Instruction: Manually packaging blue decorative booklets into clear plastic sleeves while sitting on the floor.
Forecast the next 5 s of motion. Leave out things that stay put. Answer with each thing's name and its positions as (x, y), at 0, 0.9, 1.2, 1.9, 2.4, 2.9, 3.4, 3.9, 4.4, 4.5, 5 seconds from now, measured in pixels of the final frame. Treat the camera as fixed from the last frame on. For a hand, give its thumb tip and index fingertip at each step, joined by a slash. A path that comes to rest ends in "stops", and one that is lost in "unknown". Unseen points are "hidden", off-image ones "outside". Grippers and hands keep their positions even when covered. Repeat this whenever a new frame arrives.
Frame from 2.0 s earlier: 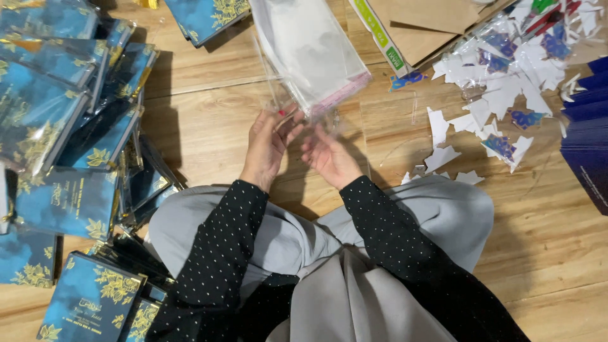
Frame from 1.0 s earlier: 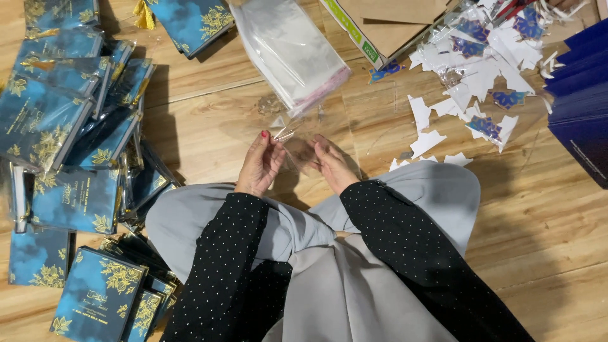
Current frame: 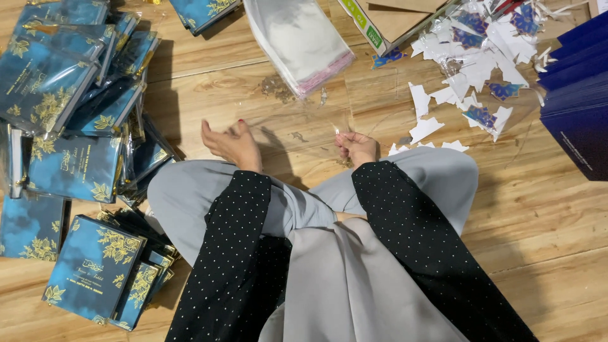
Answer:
clear plastic sleeve: (290, 138) (301, 127) (278, 135) stops
blue booklet with gold leaves and tassel: (203, 10) (203, 10) outside (270, 25) (317, 94) (312, 104) (331, 77) (349, 89) (332, 114) (324, 119) (343, 112)
left hand: (246, 123)/(209, 120) (235, 58)/(221, 62) (196, 30)/(203, 44) (218, 51)/(212, 35) (263, 89)/(263, 72) (266, 93)/(268, 78) (277, 88)/(265, 84) (312, 129)/(319, 127) (307, 114)/(299, 107) (309, 112)/(302, 105) (342, 102)/(335, 70)
right hand: (336, 136)/(339, 136) (333, 135)/(346, 124) (341, 126)/(360, 113) (353, 90)/(384, 57) (360, 108)/(366, 72) (372, 92)/(371, 48) (350, 86)/(353, 75) (353, 120)/(368, 107) (363, 131)/(355, 132) (361, 126)/(360, 123) (357, 123)/(342, 123)

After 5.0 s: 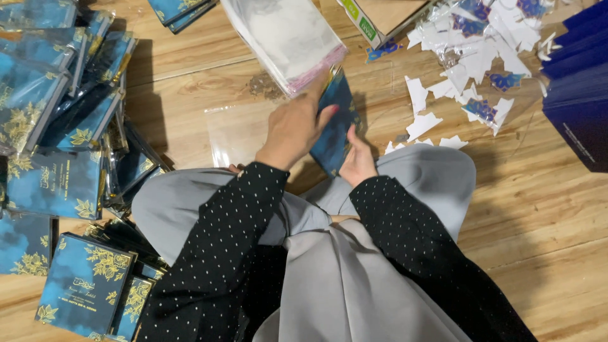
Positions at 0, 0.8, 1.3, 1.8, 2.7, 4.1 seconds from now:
clear plastic sleeve: (252, 136) (245, 111) stops
blue booklet with gold leaves and tassel: (333, 122) (353, 109) (349, 120) (334, 115) (334, 145) (332, 142)
left hand: (332, 107)/(324, 71) (284, 137)/(268, 102) (292, 122)/(288, 123) (319, 103)/(311, 84) (323, 125)/(326, 109) (305, 127)/(308, 121)
right hand: (351, 122)/(335, 122) (376, 94)/(387, 95) (368, 103)/(378, 107) (348, 109)/(362, 120) (329, 111)/(331, 101) (321, 117)/(324, 109)

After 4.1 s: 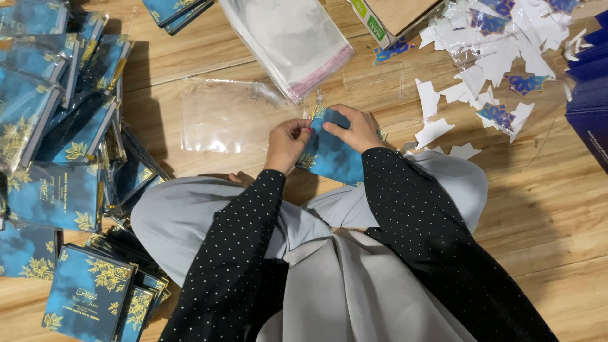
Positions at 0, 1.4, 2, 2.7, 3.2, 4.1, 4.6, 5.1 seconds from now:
clear plastic sleeve: (239, 116) (240, 116) (246, 139) (254, 123) (248, 135) (245, 145) (246, 146) (246, 157)
blue booklet with gold leaves and tassel: (337, 148) (351, 143) (356, 135) (347, 146) (345, 147) (336, 151) (334, 151) (334, 157)
left hand: (310, 131)/(313, 125) (303, 131)/(288, 129) (298, 146)/(296, 147) (308, 145)/(306, 147) (294, 127)/(292, 113) (297, 119)/(297, 119) (295, 123)/(300, 119) (302, 134)/(304, 127)
right hand: (326, 123)/(329, 114) (324, 120)/(333, 117) (332, 102)/(345, 100) (313, 111)/(326, 107) (320, 122)/(327, 113) (338, 143)/(340, 119) (337, 142)/(338, 118) (323, 138)/(333, 127)

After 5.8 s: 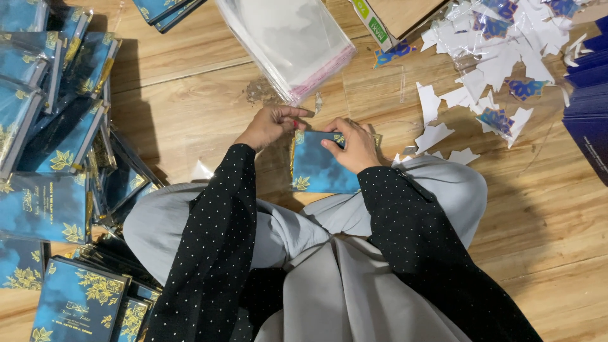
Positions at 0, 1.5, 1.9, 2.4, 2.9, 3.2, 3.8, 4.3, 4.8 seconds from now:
clear plastic sleeve: (239, 160) (245, 148) (244, 151) (247, 149) (248, 151) (252, 140) (298, 58) (323, 83) (327, 104)
blue booklet with gold leaves and tassel: (332, 161) (334, 158) (334, 159) (333, 159) (333, 161) (334, 160) (335, 136) (345, 157) (342, 157)
left hand: (296, 129)/(311, 114) (307, 120)/(318, 105) (292, 132)/(295, 125) (294, 127)/(303, 122) (301, 134)/(307, 124) (316, 129)/(323, 112) (303, 113)/(298, 107) (317, 135)/(313, 134) (320, 154)/(314, 153)
right hand: (323, 144)/(327, 132) (326, 138)/(333, 127) (328, 138)/(334, 128) (328, 139)/(333, 128) (324, 142)/(328, 130) (326, 139)/(328, 120) (356, 114)/(359, 105) (362, 117)/(364, 113) (358, 140)/(360, 134)

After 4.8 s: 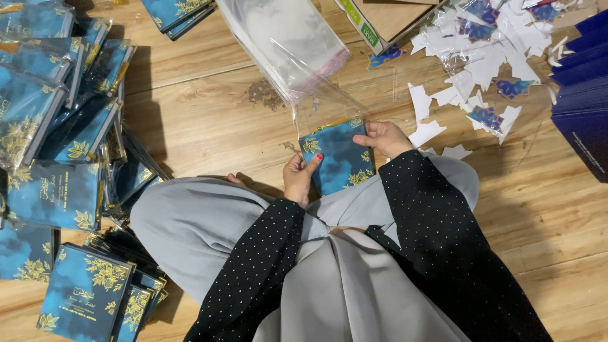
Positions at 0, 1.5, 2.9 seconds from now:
clear plastic sleeve: (323, 106) (308, 105) (322, 124)
blue booklet with gold leaves and tassel: (338, 157) (329, 136) (326, 130)
left hand: (317, 155)/(313, 154) (283, 124)/(283, 120) (312, 141)/(307, 139)
right hand: (352, 139)/(354, 134) (356, 137)/(372, 122) (358, 142)/(357, 133)

